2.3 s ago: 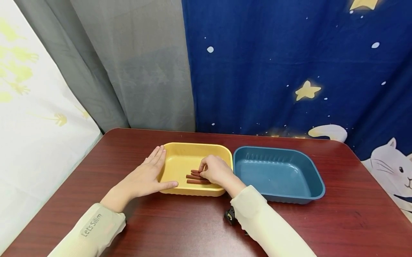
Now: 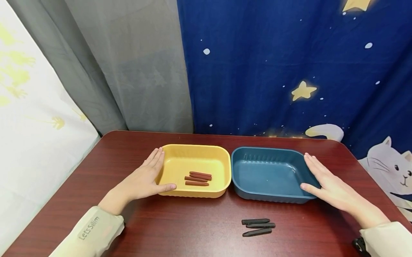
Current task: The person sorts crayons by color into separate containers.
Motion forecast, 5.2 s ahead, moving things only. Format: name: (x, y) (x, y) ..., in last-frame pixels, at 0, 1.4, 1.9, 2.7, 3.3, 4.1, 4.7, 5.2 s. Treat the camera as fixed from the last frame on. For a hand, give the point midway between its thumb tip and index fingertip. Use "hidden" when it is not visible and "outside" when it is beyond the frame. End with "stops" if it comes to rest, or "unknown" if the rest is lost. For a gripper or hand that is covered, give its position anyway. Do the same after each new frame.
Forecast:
left hand: (166, 169) (175, 173) (198, 180) (244, 209) (256, 223) (255, 227) (251, 227) (254, 220)

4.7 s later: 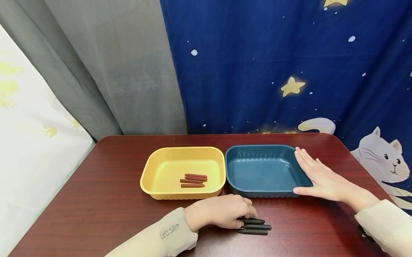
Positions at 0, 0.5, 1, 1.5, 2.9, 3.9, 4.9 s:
black crayon: (252, 221) (257, 216) (259, 201) (259, 186) (258, 189) hidden hidden
left hand: (245, 223) (248, 216) (251, 200) (253, 187) (256, 180) (252, 200) (249, 224)

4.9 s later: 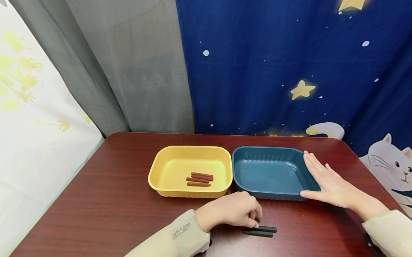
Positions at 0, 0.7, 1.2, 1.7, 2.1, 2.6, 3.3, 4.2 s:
black crayon: (263, 228) (264, 230) (262, 226) (266, 221) (267, 216) (268, 204) (268, 185) (264, 180)
left hand: (255, 226) (250, 231) (249, 227) (250, 220) (251, 216) (253, 203) (256, 187) (258, 181)

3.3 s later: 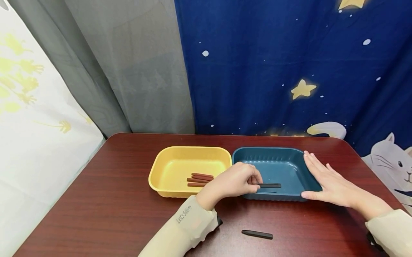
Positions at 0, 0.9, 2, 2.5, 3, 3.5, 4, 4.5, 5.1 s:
left hand: (256, 187) (258, 181) (260, 182) (261, 191) (261, 211) (257, 229) (257, 237) (254, 240) (253, 239)

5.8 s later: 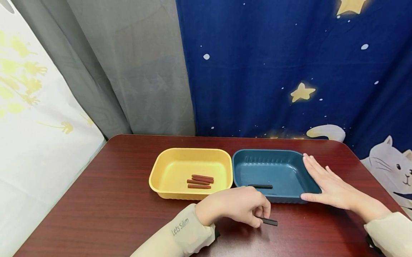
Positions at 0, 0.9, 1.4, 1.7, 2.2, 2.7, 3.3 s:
black crayon: (267, 221) (269, 193) (266, 182) (265, 179) (264, 177) (264, 182) (265, 175)
left hand: (257, 223) (264, 194) (263, 184) (262, 181) (261, 179) (260, 179) (259, 182)

